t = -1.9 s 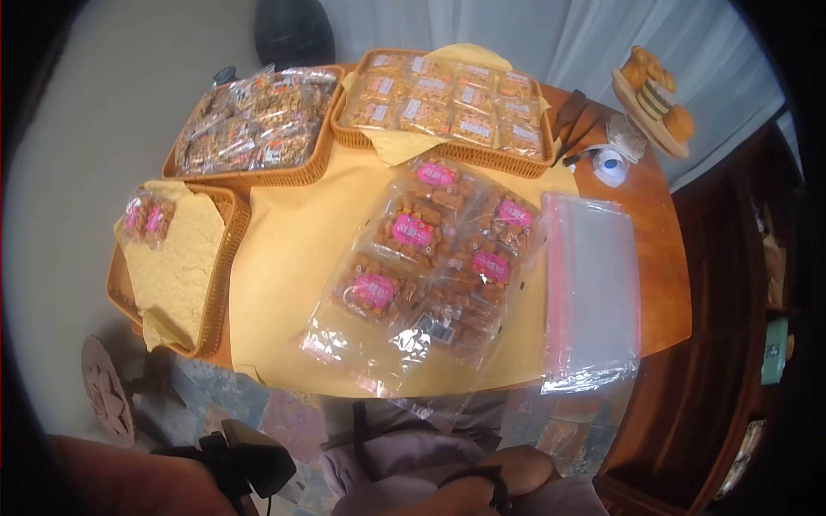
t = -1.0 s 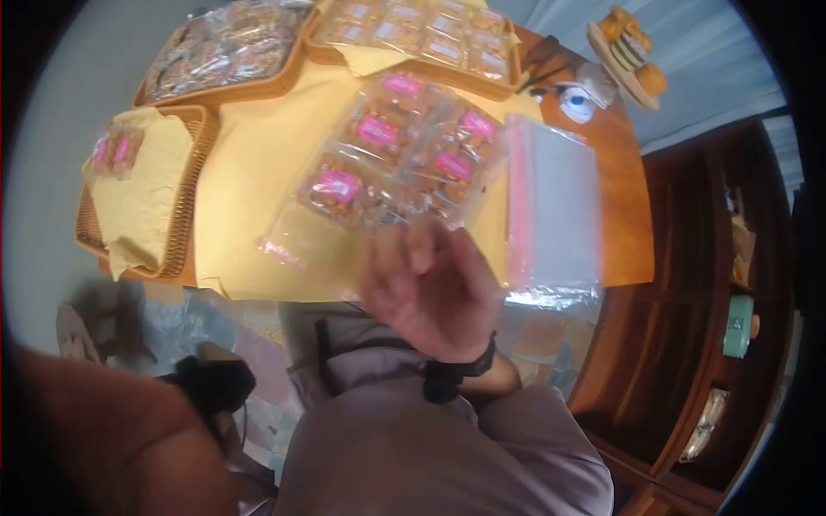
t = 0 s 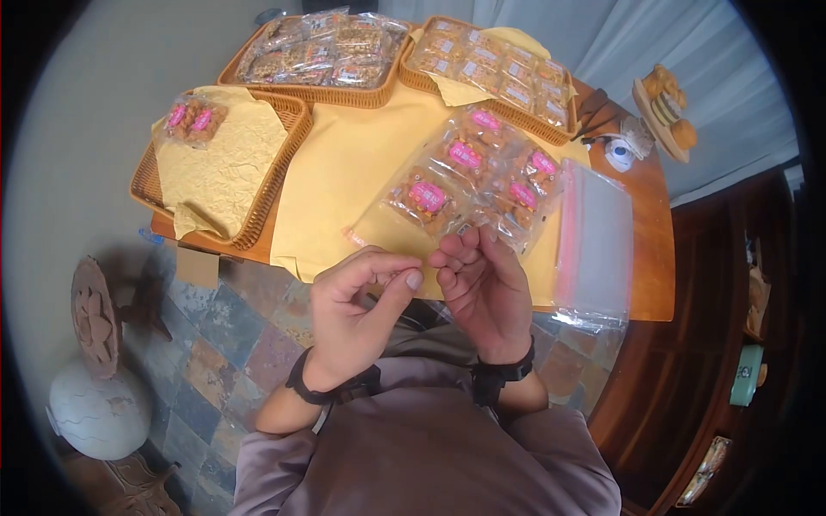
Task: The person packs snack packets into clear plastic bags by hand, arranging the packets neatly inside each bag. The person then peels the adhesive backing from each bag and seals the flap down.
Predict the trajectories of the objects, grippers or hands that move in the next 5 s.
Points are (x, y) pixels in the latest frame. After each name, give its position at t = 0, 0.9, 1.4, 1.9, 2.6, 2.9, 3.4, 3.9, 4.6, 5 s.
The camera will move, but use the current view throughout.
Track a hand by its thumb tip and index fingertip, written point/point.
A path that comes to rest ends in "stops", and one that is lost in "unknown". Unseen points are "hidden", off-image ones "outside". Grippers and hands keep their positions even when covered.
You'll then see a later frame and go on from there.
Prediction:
clear plastic bag of snack packets: (467, 184) (467, 184) (467, 184) (467, 184) (474, 203) (476, 200) (478, 200) (477, 203) (467, 203) (467, 203)
snack packet with pink label: (205, 121) (205, 116) (213, 127) (239, 170) (491, 248) (500, 239) (507, 234) (503, 243) (480, 263) (480, 263)
left hand: (414, 277)/(415, 262) (214, 117)/(203, 122) (224, 131)/(208, 126) (242, 192)/(234, 143) (461, 276)/(495, 247) (477, 271)/(506, 242) (475, 282)/(508, 240) (469, 326)/(491, 276) (466, 352)/(476, 305) (195, 128)/(175, 114)
right hand: (494, 230)/(469, 232) (473, 468)/(470, 451) (499, 334)/(501, 320) (475, 307)/(494, 271) (503, 290)/(509, 282) (492, 294)/(496, 289) (487, 299)/(499, 287) (486, 302)/(525, 269) (519, 300)/(539, 247) (499, 297)/(530, 244)

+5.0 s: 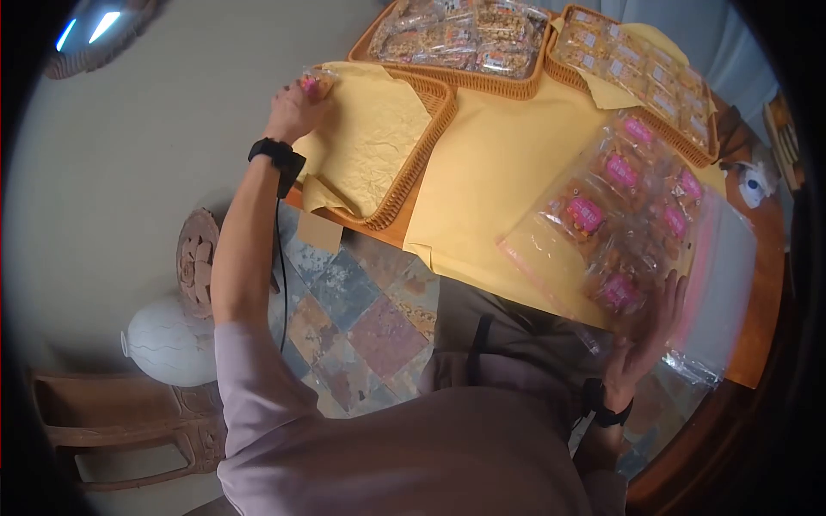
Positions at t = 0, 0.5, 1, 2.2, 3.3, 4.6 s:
clear plastic bag of snack packets: (613, 219) (613, 219) (619, 231) (626, 230) stops
snack packet with pink label: (618, 293) (618, 293) (618, 293) (618, 293) hidden (667, 304)
snack packet with pink label: (314, 88) (317, 91) (556, 338) (595, 224) (599, 219) (601, 232)
left hand: (326, 102)/(303, 87) (312, 107)/(317, 94) (515, 357)/(557, 320) (570, 284)/(599, 235) (610, 281)/(638, 239) (583, 224)/(548, 220)
right hand: (624, 331)/(663, 278) (591, 339)/(631, 303) (615, 297)/(625, 288) (624, 293)/(630, 287) (614, 303)/(626, 285) (667, 332)/(678, 301)

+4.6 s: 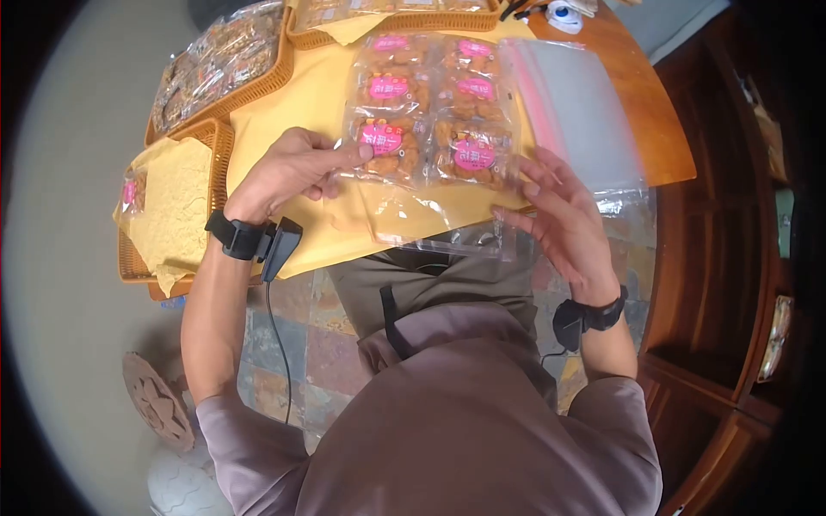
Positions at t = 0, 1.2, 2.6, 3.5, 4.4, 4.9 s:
clear plastic bag of snack packets: (430, 129) (484, 219) (670, 134) (648, 109) stops
snack packet with pink label: (472, 154) (571, 239) (703, 157) hidden (687, 138) (687, 138)
snack packet with pink label: (385, 144) (466, 257) (685, 151) (661, 134) stops
left hand: (368, 150)/(345, 169) (460, 327)/(466, 296) (675, 191)/(661, 184) (718, 150)/(720, 86) unknown
right hand: (530, 183)/(531, 151) (561, 271)/(550, 237) (694, 151)/(694, 163) (668, 97)/(678, 92) (644, 380)/(603, 350) unknown

